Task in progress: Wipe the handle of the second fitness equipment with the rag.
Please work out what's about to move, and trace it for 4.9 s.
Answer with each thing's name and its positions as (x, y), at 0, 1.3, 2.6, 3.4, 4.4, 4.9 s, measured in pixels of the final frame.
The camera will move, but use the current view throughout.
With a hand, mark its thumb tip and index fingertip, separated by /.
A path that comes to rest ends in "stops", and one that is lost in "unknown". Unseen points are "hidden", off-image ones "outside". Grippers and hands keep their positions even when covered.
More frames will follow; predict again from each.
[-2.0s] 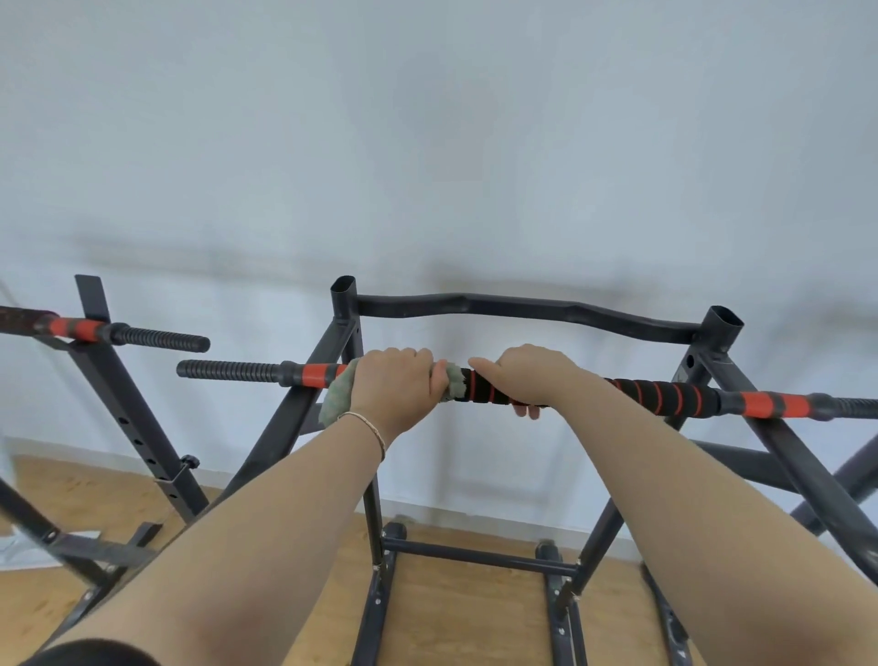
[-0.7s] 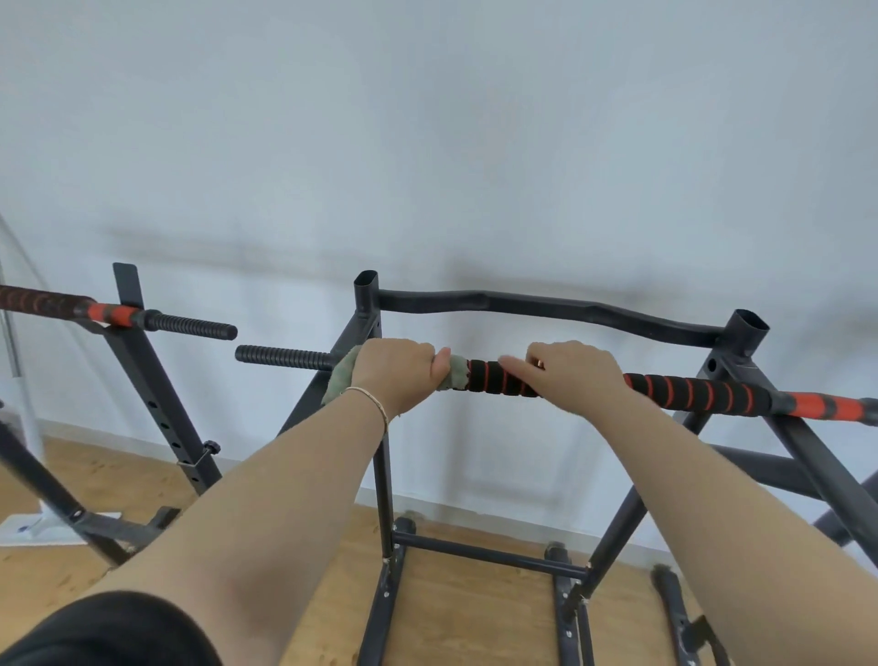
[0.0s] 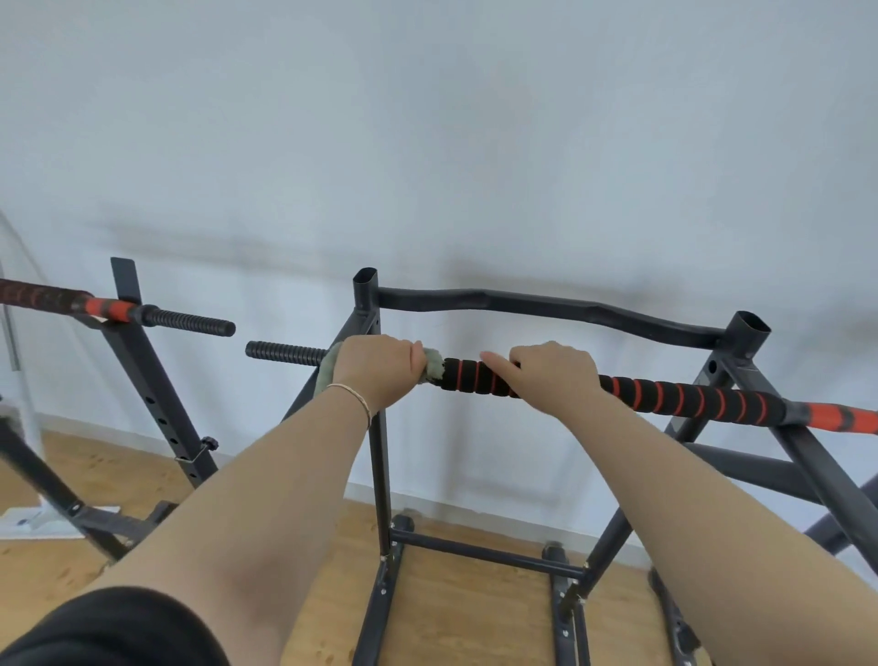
green rag: (381, 367) (507, 378) (502, 394) (488, 406) (472, 406) (449, 405)
black and red barbell bar: (604, 390) (596, 382) (596, 380) (590, 383) (591, 387) (586, 389)
left hand: (393, 360)/(401, 355) (507, 300)/(505, 317) (521, 352)/(509, 335) (503, 351)/(479, 368) (476, 350)/(450, 375) (445, 351)/(434, 360)
right hand: (489, 356)/(527, 380) (533, 327)/(530, 337) (536, 342)/(557, 365) (558, 356)/(571, 385) (541, 359)/(560, 378) (520, 356)/(538, 384)

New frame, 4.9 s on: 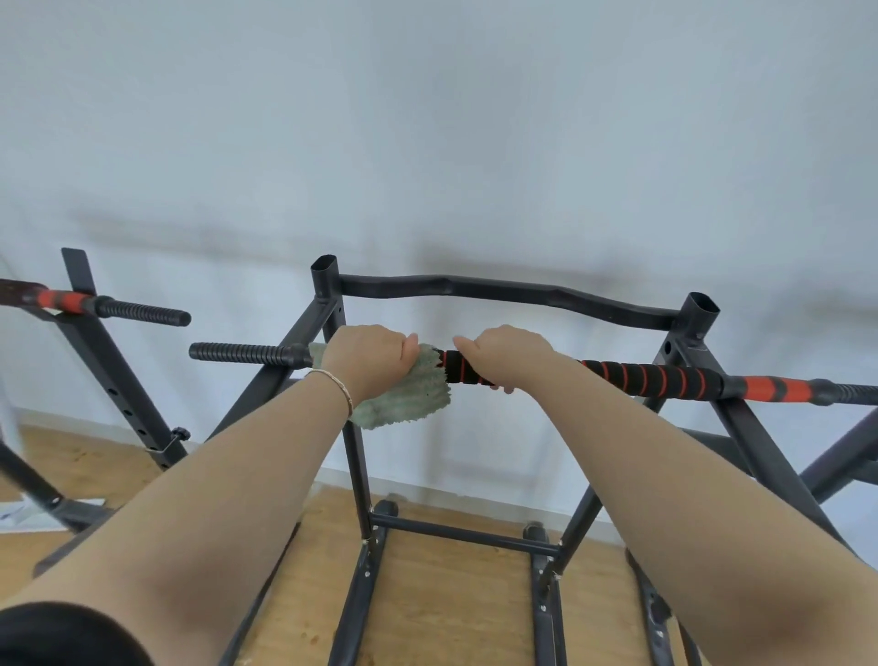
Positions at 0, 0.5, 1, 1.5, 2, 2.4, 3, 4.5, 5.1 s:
green rag: (403, 389) (367, 386) (409, 359) (458, 343) (481, 368) (436, 378) (460, 388) (457, 365) (508, 298)
left hand: (397, 335)/(388, 345) (366, 327)/(350, 354) (421, 293)/(411, 303) (437, 299)/(415, 288) (449, 325)/(441, 310) (427, 305)/(418, 302) (398, 353)/(389, 366) (395, 352)/(398, 344) (440, 328)/(440, 336)
right hand: (471, 340)/(489, 366) (482, 377)/(483, 368) (428, 367)/(451, 353) (522, 306)/(518, 305) (555, 311)/(550, 314) (435, 369)/(464, 358) (452, 339)/(472, 364) (447, 347)/(453, 351) (535, 244)/(507, 259)

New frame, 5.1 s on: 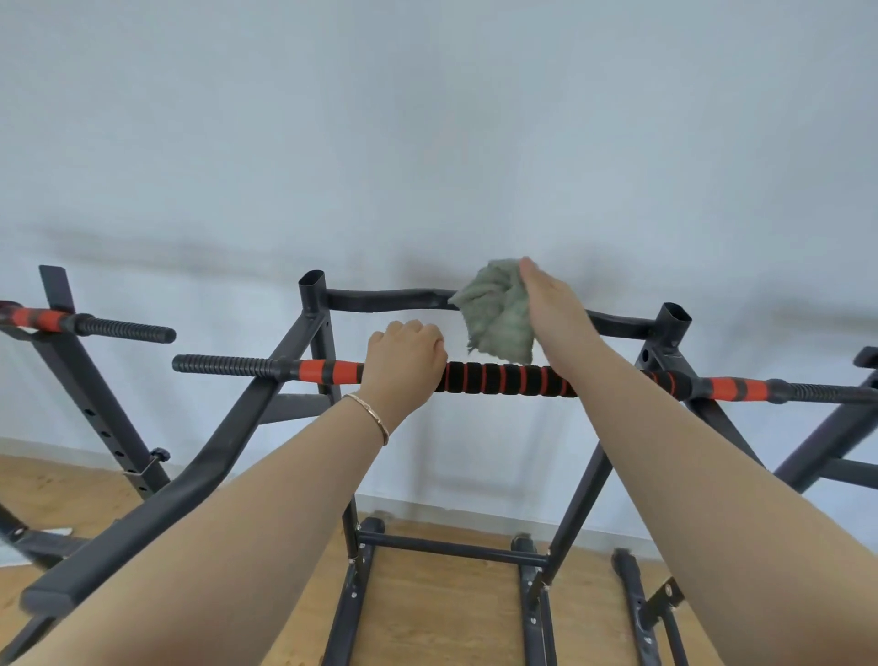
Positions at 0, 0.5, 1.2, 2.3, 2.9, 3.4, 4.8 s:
green rag: (497, 310) (524, 370) (519, 367) (575, 352) (569, 375) (547, 350) (526, 339)
black and red barbell bar: (521, 380) (526, 380) (531, 383) (547, 382) (537, 374) (539, 378) (530, 370)
left hand: (431, 341)/(430, 348) (434, 355)/(441, 352) (433, 380)/(437, 368) (471, 372)/(489, 350) (513, 366)/(519, 360) (461, 353)/(474, 353) (504, 311)/(505, 316)
right hand: (521, 259)/(494, 274) (504, 374)/(509, 380) (519, 333)/(523, 349) (583, 303)/(583, 335) (571, 369)/(575, 363) (545, 335)/(524, 339) (529, 326)/(523, 298)

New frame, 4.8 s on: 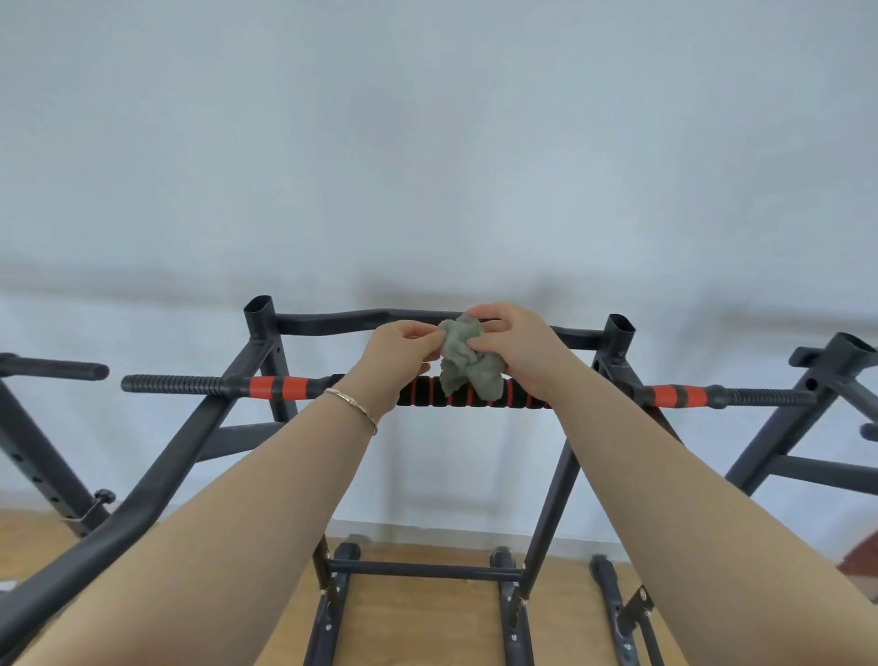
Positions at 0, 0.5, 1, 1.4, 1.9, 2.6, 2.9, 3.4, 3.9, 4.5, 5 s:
green rag: (469, 358) (453, 356) (433, 374) (447, 396) (424, 404) (422, 406) (404, 398) (414, 399) (376, 394) (354, 408) (341, 414)
left hand: (446, 332)/(448, 336) (396, 306)/(388, 298) (376, 336)/(382, 321) (477, 382)/(448, 376) (421, 383)/(411, 379) (405, 374)/(394, 379) (383, 363)/(373, 375) (397, 398)/(397, 376) (352, 397)/(348, 383) (346, 390)/(340, 386) (333, 386)/(325, 380)
right hand: (471, 346)/(465, 318) (479, 341)/(471, 339) (470, 349)/(475, 327) (504, 370)/(512, 388) (510, 400)/(516, 401) (482, 372)/(499, 399) (479, 370)/(494, 387) (477, 387)/(469, 392) (476, 366)/(456, 361) (433, 396)/(429, 401) (430, 407)/(422, 405)

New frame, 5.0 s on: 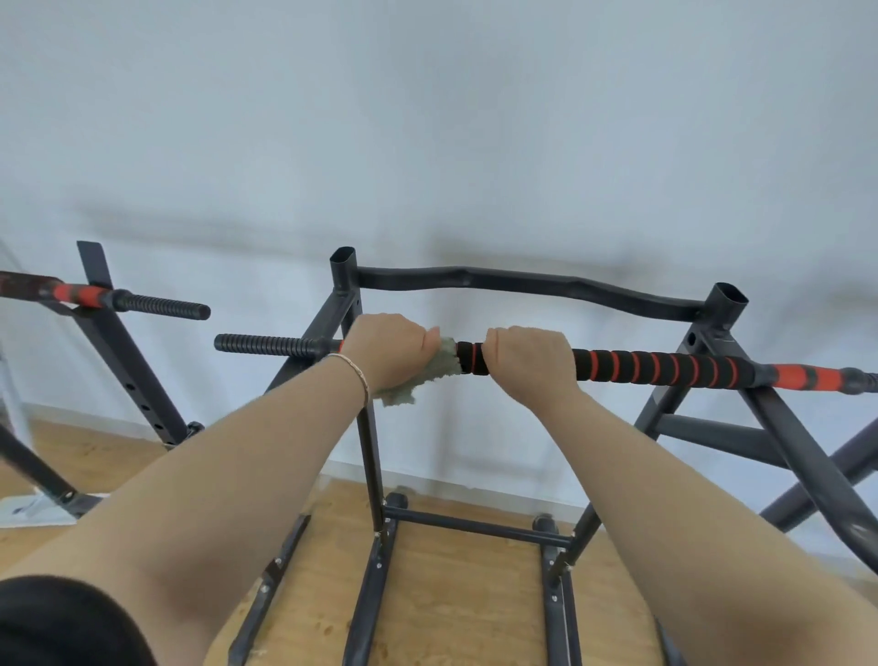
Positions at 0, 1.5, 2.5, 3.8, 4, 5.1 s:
green rag: (427, 368) (362, 376) (349, 374) (258, 354) (257, 361) (320, 325)
black and red barbell bar: (565, 363) (555, 360) (561, 358) (539, 345) (530, 343) (528, 332)
left hand: (422, 340)/(411, 334) (375, 376)/(372, 366) (350, 362)/(350, 350) (290, 344)/(259, 335) (284, 338)/(256, 348) (304, 267)/(294, 291)
right hand: (517, 368)/(512, 365) (442, 353)/(442, 350) (422, 354)/(414, 354) (393, 333)/(384, 331) (392, 337)/(382, 332) (330, 305)/(331, 316)

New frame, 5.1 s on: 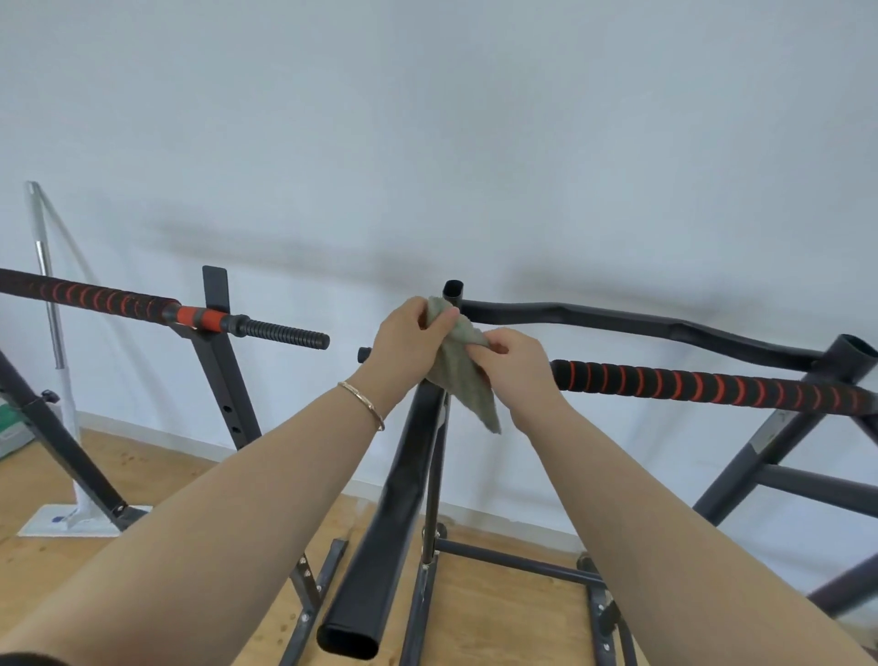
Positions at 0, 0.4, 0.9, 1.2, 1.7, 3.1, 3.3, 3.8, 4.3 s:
green rag: (462, 364) (500, 365) (490, 396) (498, 401) (508, 392) (591, 377) (618, 374) (617, 371) (617, 367)
black and red barbell bar: (693, 386) (693, 386) (693, 386) (704, 389) (701, 384) (718, 387) (720, 389) (702, 385) (691, 385)
left hand: (453, 306)/(434, 328) (490, 332)/(476, 341) (452, 340)/(438, 337) (426, 348)/(413, 360) (402, 363)/(410, 363) (507, 365)/(506, 365) (492, 365)/(497, 369) (529, 371)/(537, 364) (511, 364)/(516, 363)
right hand: (474, 344)/(473, 355) (527, 329)/(514, 333) (523, 331)/(523, 323) (469, 387)/(504, 374) (498, 357)/(516, 358) (574, 337)/(573, 356) (615, 342)/(611, 340) (604, 373)/(606, 373) (607, 348)/(605, 331)

